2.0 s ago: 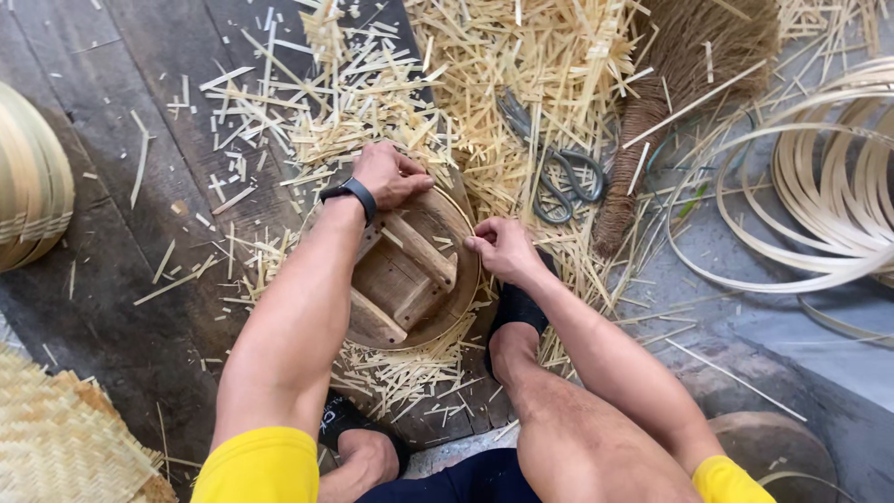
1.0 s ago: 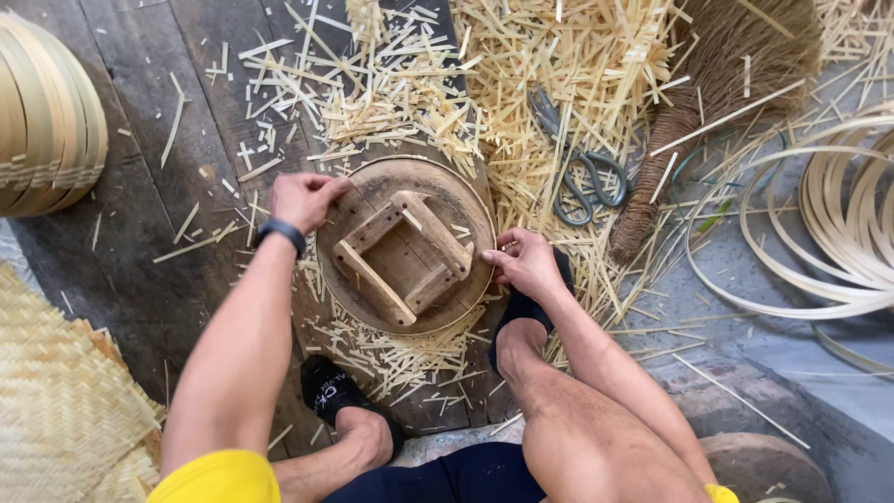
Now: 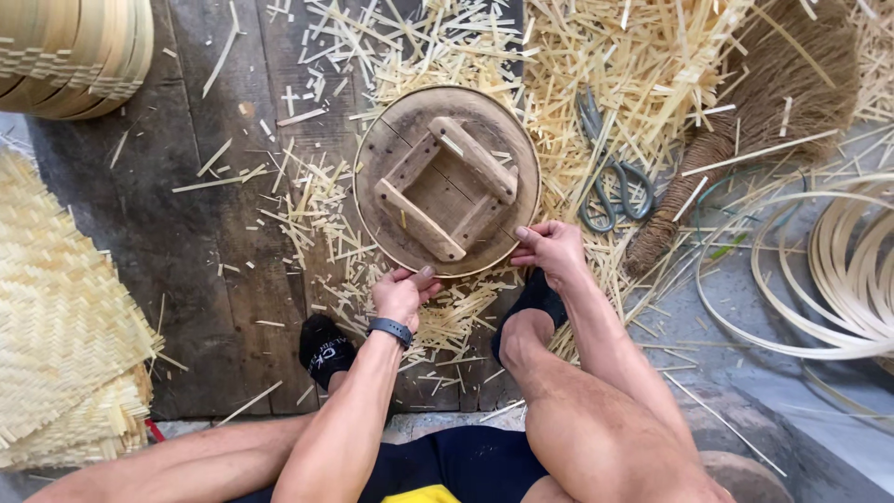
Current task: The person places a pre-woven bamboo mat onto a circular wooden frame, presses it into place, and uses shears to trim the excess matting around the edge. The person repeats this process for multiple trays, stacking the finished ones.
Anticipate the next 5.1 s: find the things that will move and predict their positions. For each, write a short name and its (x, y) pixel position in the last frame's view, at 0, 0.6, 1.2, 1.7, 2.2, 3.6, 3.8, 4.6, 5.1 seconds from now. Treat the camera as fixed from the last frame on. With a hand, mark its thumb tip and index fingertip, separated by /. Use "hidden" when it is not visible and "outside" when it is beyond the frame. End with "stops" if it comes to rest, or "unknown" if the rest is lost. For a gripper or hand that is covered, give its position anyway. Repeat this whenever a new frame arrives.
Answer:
round wooden mold with square handle: (446, 182) (478, 153) (579, 191) (489, 151) hidden (419, 154) stops
round woven bamboo tray: (446, 183) (433, 152) (419, 121) (278, 61) (467, 155) outside outside hidden hidden
square woven bamboo mat: (53, 300) (53, 300) (53, 300) (53, 300) (53, 300) (53, 300) (53, 300) (53, 300) outside
left hand: (427, 269)/(420, 268) (427, 247)/(392, 225) (313, 144)/(318, 151) (112, 104)/(151, 100) (374, 97)/(359, 86) outside outside (151, 222)/(150, 185) (121, 271)/(51, 272)
right hand: (520, 227)/(524, 232) (457, 208)/(469, 172) (590, 210)/(568, 202) (562, 174)/(519, 158) (563, 237)/(570, 233) (543, 221)/(544, 215) (543, 220)/(545, 214) (551, 208)/(554, 202) (549, 197)/(557, 194)

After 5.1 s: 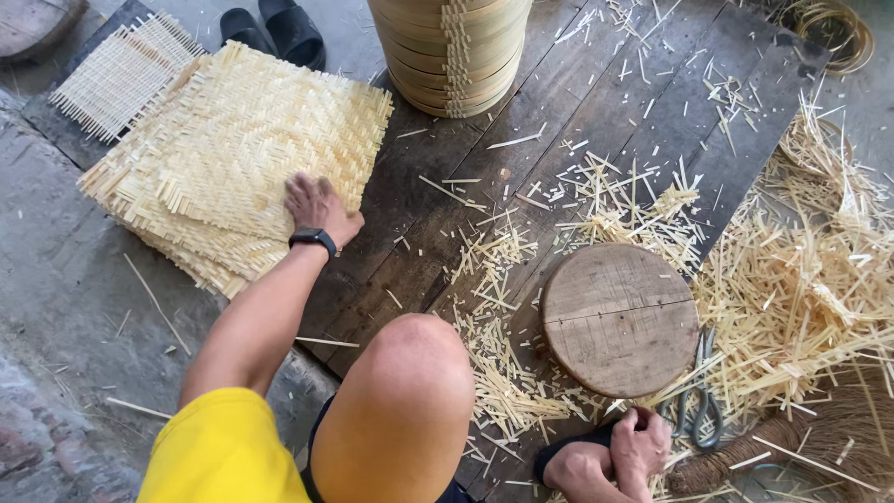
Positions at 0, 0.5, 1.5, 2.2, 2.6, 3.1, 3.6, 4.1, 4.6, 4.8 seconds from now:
square woven bamboo mat: (265, 144) (426, 133) (593, 314) (598, 306) (592, 302) (629, 306) (610, 299) (629, 298) (638, 329) (638, 329)
left hand: (356, 213)/(321, 177) (394, 202)/(397, 200) (529, 279)/(522, 273) (548, 374)/(536, 389) (528, 280)/(513, 276) (567, 312)/(560, 312) (538, 284)/(524, 262) (539, 366)/(534, 366) (540, 379)/(532, 378) (538, 413)/(529, 406)
right hand: (636, 412)/(638, 415) (589, 385)/(573, 395) (658, 383)/(667, 381) (578, 362)/(619, 317) (571, 362)/(592, 320) (571, 361)/(595, 323) (571, 357)/(597, 317) (599, 361)/(632, 326) outside outside

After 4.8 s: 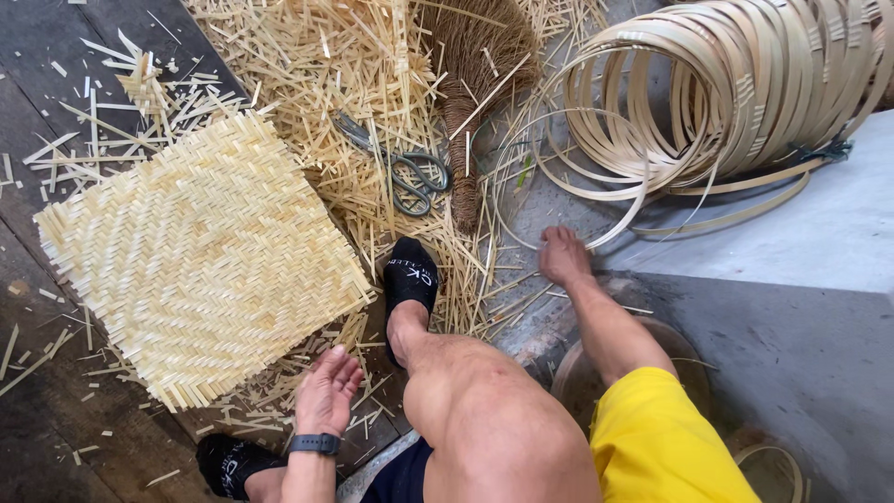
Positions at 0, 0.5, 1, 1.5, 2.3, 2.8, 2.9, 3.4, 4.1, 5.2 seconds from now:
thin bamboo hoop: (580, 175) (568, 182) (590, 174) (693, 57) (304, 284) (300, 333) (327, 339) (407, 368) (205, 261) (246, 245)
thin bamboo hoop: (566, 184) (559, 187) (570, 179) (521, 228) stops
left hand: (338, 352)/(333, 353) (371, 360)/(363, 354) (374, 361)/(366, 357) (340, 361)/(342, 367) (93, 314)/(131, 329) (136, 327)/(185, 338) (174, 330)/(228, 336) (149, 322)/(245, 365) outside/(51, 348) (172, 304)/(143, 282)
right hand: (544, 253)/(545, 239) (536, 258)/(543, 252) (606, 226)/(604, 222) (734, 138)/(723, 168) (384, 149)/(367, 180) (296, 251)/(301, 200) (257, 335)/(252, 253) (238, 345)/(289, 318) (327, 173)/(301, 181) (328, 202)/(325, 188)

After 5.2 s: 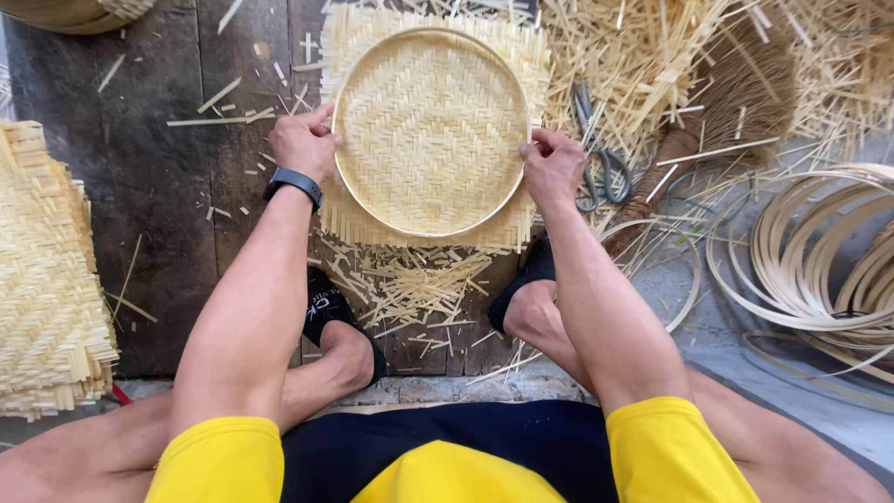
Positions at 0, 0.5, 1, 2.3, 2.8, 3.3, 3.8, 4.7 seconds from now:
square woven bamboo mat: (433, 129) (433, 129) (433, 129) (436, 113) (432, 124) (440, 97) (427, 113) (444, 109)
left hand: (337, 138)/(329, 103) (339, 139)/(333, 122) (340, 140)/(334, 131) (421, 42)/(400, 52) (409, 51)/(389, 65) (419, 31)/(422, 27) (423, 42)/(407, 72) (417, 22)/(400, 52)
right hand: (526, 145)/(531, 131) (527, 147)/(528, 133) (521, 143)/(526, 130) (422, 226)/(412, 151) (435, 201)/(406, 158) (385, 216)/(407, 150) (454, 51)/(456, 67) (506, 66)/(492, 98)

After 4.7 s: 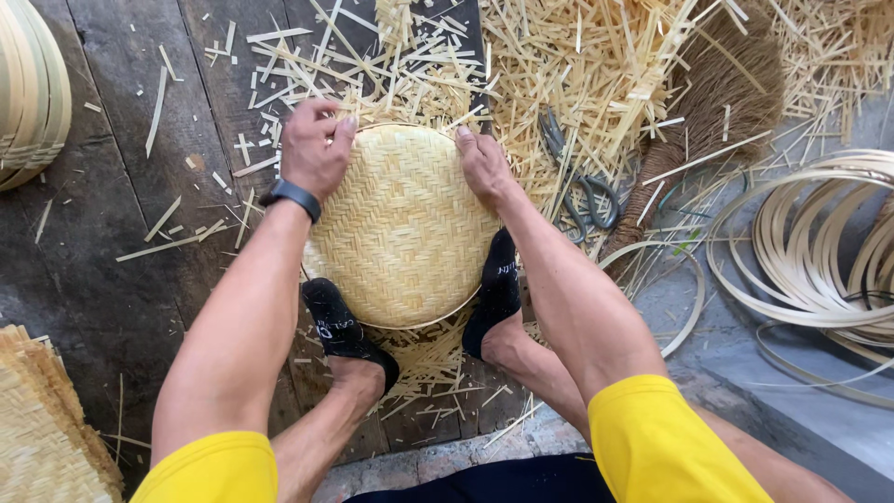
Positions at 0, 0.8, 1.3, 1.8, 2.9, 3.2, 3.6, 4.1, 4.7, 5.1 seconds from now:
square woven bamboo mat: (402, 224) (406, 220) (395, 181) (398, 219) (419, 225) (415, 221) (417, 215) (411, 233) (417, 234) (419, 239)
thin bamboo hoop: (402, 225) (406, 223) (395, 186) (398, 224) (425, 228) (420, 225) (421, 219) (416, 236) (422, 237) (423, 241)
large metal shears: (574, 176) (574, 176) (574, 176) (574, 176) (562, 178) (589, 221) (589, 182) (538, 246) (513, 198) (498, 193)
left hand: (352, 119)/(341, 147) (297, 158)/(312, 206) (280, 188)/(267, 194) (272, 215)/(295, 221) (442, 228)/(360, 202) (457, 233)/(368, 201) (468, 235)/(357, 202) (473, 239)/(367, 198) (478, 242)/(371, 204) (475, 263)/(388, 195)
right hand: (466, 127)/(458, 156) (374, 329)/(365, 284) (502, 208)/(511, 183) (530, 221)/(531, 218) (556, 215)/(582, 193) (595, 239)/(596, 230) (591, 198)/(599, 197) (534, 263)/(563, 253) (535, 211)/(549, 209) (529, 211)/(549, 200)

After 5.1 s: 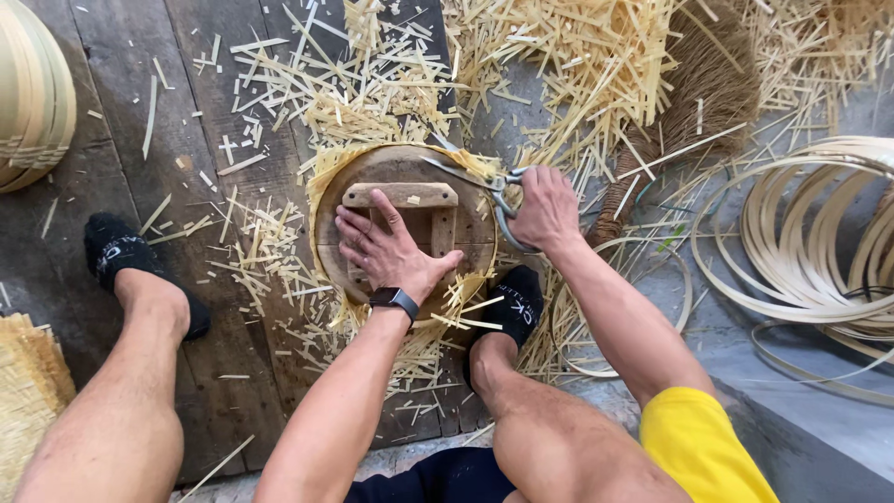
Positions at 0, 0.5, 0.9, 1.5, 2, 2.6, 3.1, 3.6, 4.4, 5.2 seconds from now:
round wooden mold with square handle: (405, 232) (405, 237) (398, 242) (398, 242) (392, 246) (387, 250) (388, 246) (389, 245) (388, 248) (383, 252)
square woven bamboo mat: (402, 232) (402, 237) (394, 242) (395, 239) (389, 243) (384, 246) (386, 242) (388, 241) (388, 244) (383, 248)
thin bamboo hoop: (405, 233) (405, 239) (398, 244) (398, 244) (392, 248) (387, 252) (388, 247) (389, 246) (389, 249) (383, 254)
large metal shears: (489, 189) (493, 186) (494, 188) (484, 182) (496, 184) (505, 203) (502, 196) (497, 193) (476, 185) (487, 194)
left hand: (460, 255)/(368, 190) (449, 278)/(383, 189) (459, 219)/(367, 190) (461, 254)/(395, 185) (447, 292)/(425, 202) (442, 268)/(394, 214) (460, 256)/(400, 214) (455, 285)/(412, 223) (430, 316)/(419, 245) (440, 247)/(364, 208)
right hand: (518, 204)/(537, 192) (521, 201)/(542, 196) (517, 204)/(537, 187) (511, 186)/(527, 179) (526, 184)/(535, 184) (529, 208)/(540, 198) (517, 201)/(537, 200) (512, 200)/(530, 182) (505, 189)/(515, 178) (507, 200)/(521, 186)

